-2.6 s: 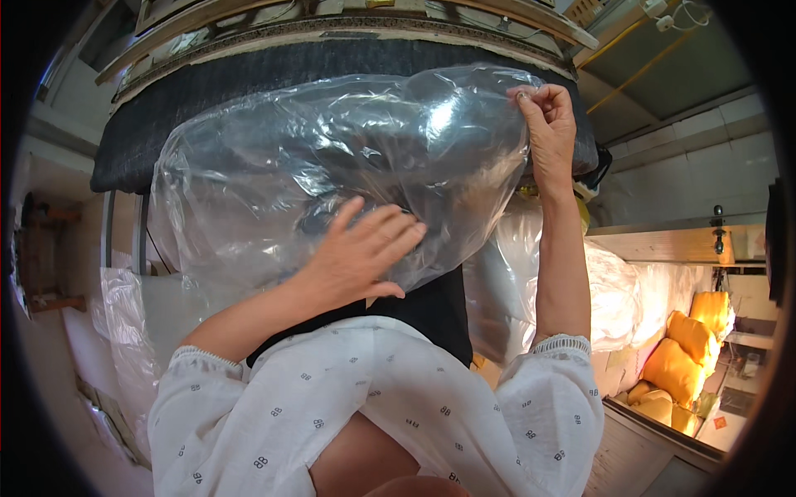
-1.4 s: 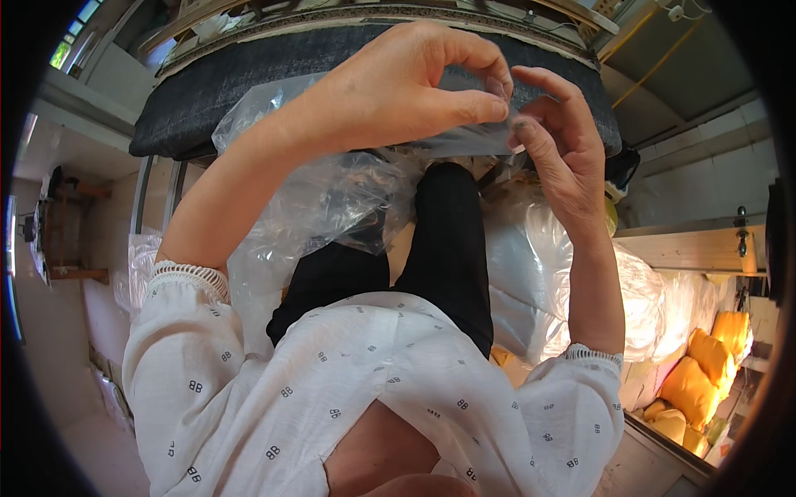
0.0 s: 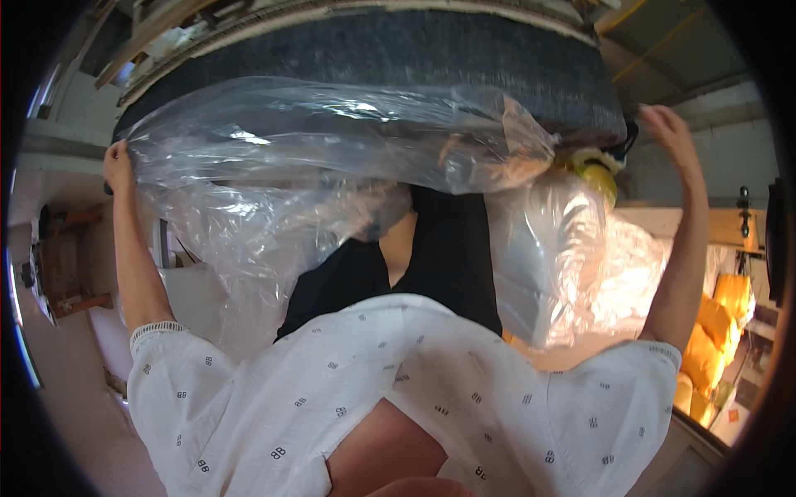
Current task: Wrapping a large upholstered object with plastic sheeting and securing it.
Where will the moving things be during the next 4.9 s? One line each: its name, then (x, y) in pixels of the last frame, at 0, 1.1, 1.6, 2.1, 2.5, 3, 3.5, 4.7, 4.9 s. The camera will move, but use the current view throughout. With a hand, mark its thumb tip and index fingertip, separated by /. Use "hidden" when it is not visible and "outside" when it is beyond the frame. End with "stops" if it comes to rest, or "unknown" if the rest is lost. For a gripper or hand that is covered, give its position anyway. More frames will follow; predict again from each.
large clear plastic sheet: (317, 155) (292, 174) (399, 118) (375, 111) (377, 115) (401, 118) (383, 109) (433, 122) (469, 116)
left hand: (122, 140)/(119, 144) (125, 128)/(119, 130) (115, 101)/(111, 106) (130, 119)/(125, 119) (128, 116)/(123, 117) (131, 115)/(127, 114) (126, 123)/(121, 125) (513, 73)/(507, 67) (486, 18)/(485, 11)
right hand: (646, 111)/(640, 112) (481, 167)/(478, 162) (643, 123)/(641, 117) (592, 112)/(585, 112) (597, 128)/(595, 130) (660, 144)/(658, 129) (601, 95)/(616, 92) (551, 128)/(564, 128) (555, 146)/(563, 148)

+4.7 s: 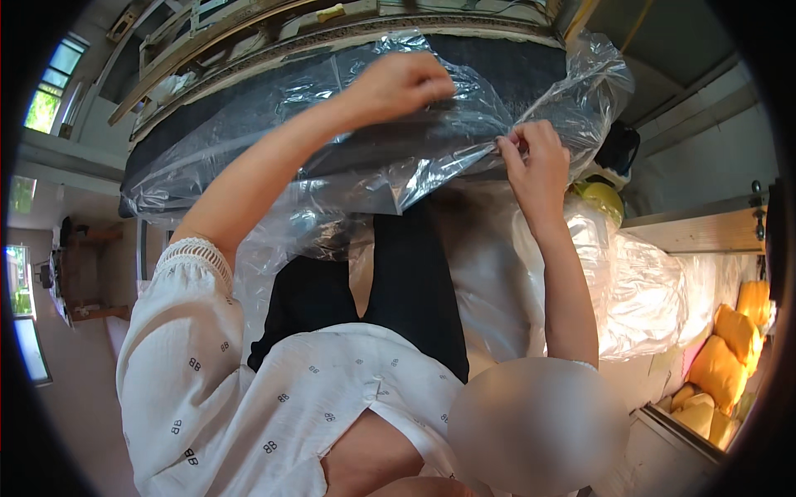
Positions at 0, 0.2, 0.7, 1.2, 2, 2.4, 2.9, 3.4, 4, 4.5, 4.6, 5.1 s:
large clear plastic sheet: (373, 155) (404, 146) (440, 160) (439, 165) (410, 166) (412, 166) (382, 157) (341, 174) (306, 131) (354, 265) (358, 236) (288, 190)
left hand: (445, 93)/(442, 87) (425, 41)/(425, 33) (556, 71)/(555, 66) (531, 69)/(538, 64) (433, 76)/(441, 71) (454, 72)/(463, 62) (382, 1)/(388, 1) (224, 62)/(251, 59) (213, 12)/(222, 12) (402, 225)/(406, 229) (312, 146)/(318, 150) (201, 66)/(223, 69)
right hand: (500, 144)/(515, 141) (503, 163)/(513, 164) (506, 188)/(515, 186) (513, 196)/(521, 196) (512, 192)/(518, 181) (512, 193)/(519, 188) (549, 166)/(557, 164) (580, 22)/(584, 24) outside (550, 104)/(545, 100) (538, 98)/(537, 95) (459, 109)/(457, 101)

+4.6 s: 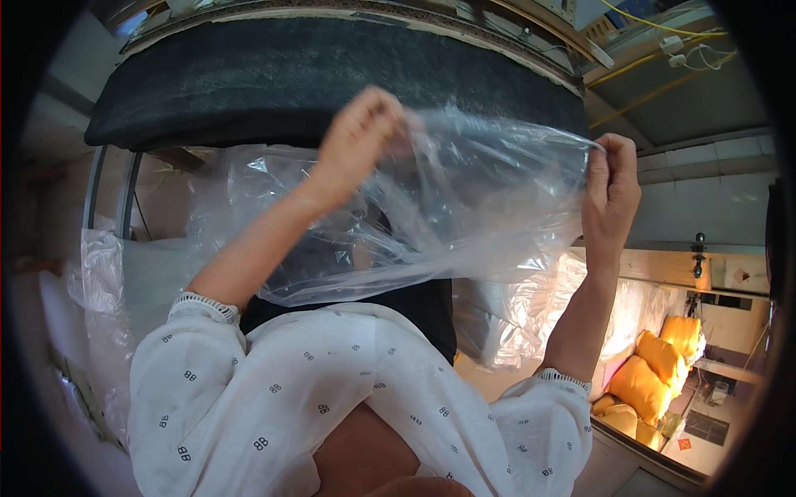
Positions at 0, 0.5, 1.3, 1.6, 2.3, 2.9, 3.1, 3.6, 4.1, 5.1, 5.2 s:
large clear plastic sheet: (429, 211) (402, 149) (383, 113) (394, 104) (396, 102) (368, 128) (379, 144) (453, 142) (496, 145) (436, 147) (437, 149)
left hand: (399, 113)/(403, 120) outside outside outside outside/(317, 4) (309, 13)/(324, 5) (348, 3)/(362, 3) (432, 101)/(435, 75) (413, 39)/(403, 51) (461, 68)/(442, 50) (468, 71)/(464, 59)
right hand: (598, 150)/(598, 149) (573, 146)/(576, 141) (480, 30)/(480, 35) (479, 30)/(491, 36) (512, 25)/(511, 42) (513, 176)/(503, 153) (480, 110)/(483, 79) (588, 120)/(587, 118) (659, 171)/(683, 169) (580, 140)/(594, 142) (594, 148)/(600, 150)

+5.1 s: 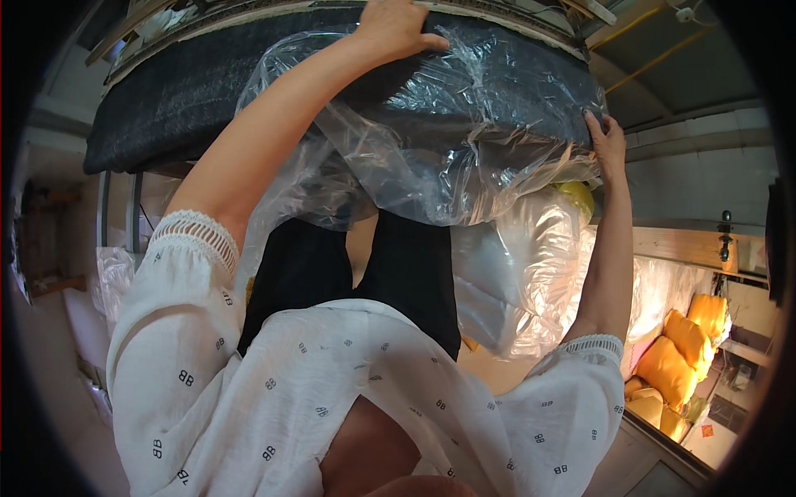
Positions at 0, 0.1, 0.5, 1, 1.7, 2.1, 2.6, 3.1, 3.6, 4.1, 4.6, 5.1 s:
large clear plastic sheet: (429, 130) (431, 132) (435, 138) (316, 213) (295, 219) (304, 234) (292, 245) (304, 222) (284, 218) (322, 188) (318, 165) (360, 113)
left hand: (441, 42)/(418, 27) (450, 44)/(444, 33) (428, 5)/outside (236, 55)/(246, 46) (166, 166)/(194, 142) (193, 184)/(220, 184) (182, 236)/(214, 215) (164, 173)/(189, 147) (170, 139)/(198, 117) (257, 137)/(242, 100) (194, 95)/(190, 89) outside
right hand: (590, 111)/(606, 113) (607, 119)/(614, 122) (626, 246)/(634, 230) (467, 156)/(465, 140) (411, 193)/(418, 174) (439, 291)/(441, 288) (389, 236)/(386, 226) (481, 154)/(474, 142) (455, 145)/(451, 147) (514, 111)/(499, 115) (494, 108)/(498, 98) outside

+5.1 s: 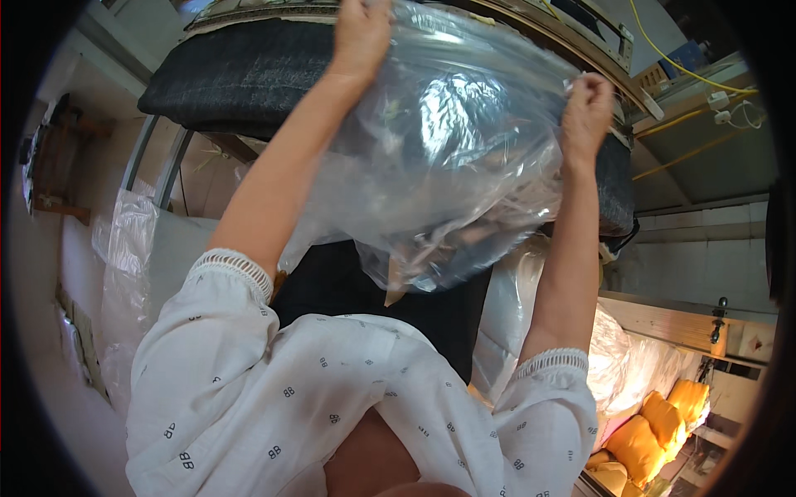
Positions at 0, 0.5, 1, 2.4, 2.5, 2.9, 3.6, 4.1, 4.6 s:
large clear plastic sheet: (442, 149) (443, 129) (439, 128) (455, 162) (483, 172) (441, 193) (453, 162) (455, 161) (468, 162)
left hand: (383, 7)/(379, 10) (400, 16)/(391, 14) (386, 17)/(369, 19) (336, 179)/(328, 161) (360, 187)/(355, 168) (283, 88)/(284, 112) (346, 51)/(334, 44) (484, 198)/(530, 180) (465, 192)/(511, 175)
right hand: (580, 84)/(579, 84) (539, 70)/(541, 74) (540, 72)/(559, 83) (614, 168)/(604, 163) (660, 169)/(652, 161) (669, 212)/(667, 211) (565, 167)/(576, 140) (557, 155)/(566, 128) (620, 167)/(641, 152)

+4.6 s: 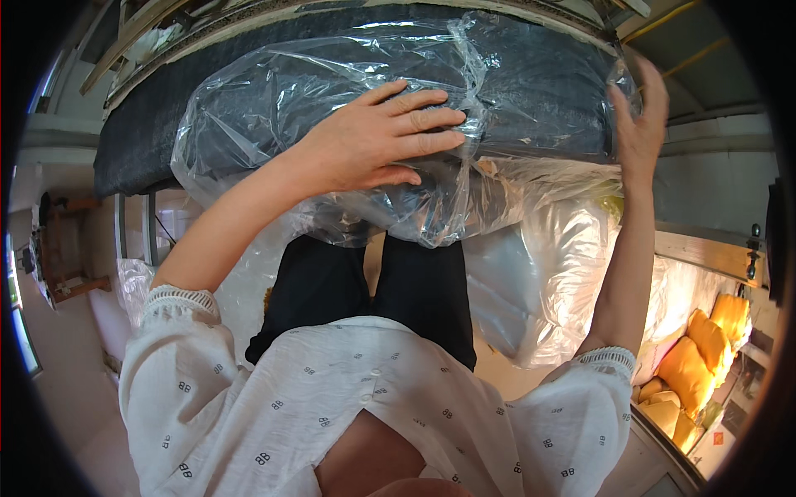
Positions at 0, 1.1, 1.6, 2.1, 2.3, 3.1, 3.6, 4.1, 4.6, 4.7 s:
large clear plastic sheet: (404, 130) (254, 304) (218, 292) (207, 275) (215, 272) (347, 190) (350, 125) (379, 95) (371, 97) (363, 97)
left hand: (411, 168)/(460, 134) (154, 125)/(180, 105) (127, 235)/(138, 214) (102, 247)/(105, 226) (122, 225)/(114, 215) (230, 43)/(246, 45) outside/(243, 0) outside (247, 2)/(250, 9) (224, 12)/(225, 16)
right hand: (616, 86)/(640, 61) (391, 345)/(364, 331) (349, 203)/(346, 177) (328, 160)/(357, 152) (363, 181)/(430, 187) (552, 37)/(551, 36) outside outside outside/(521, 0) outside

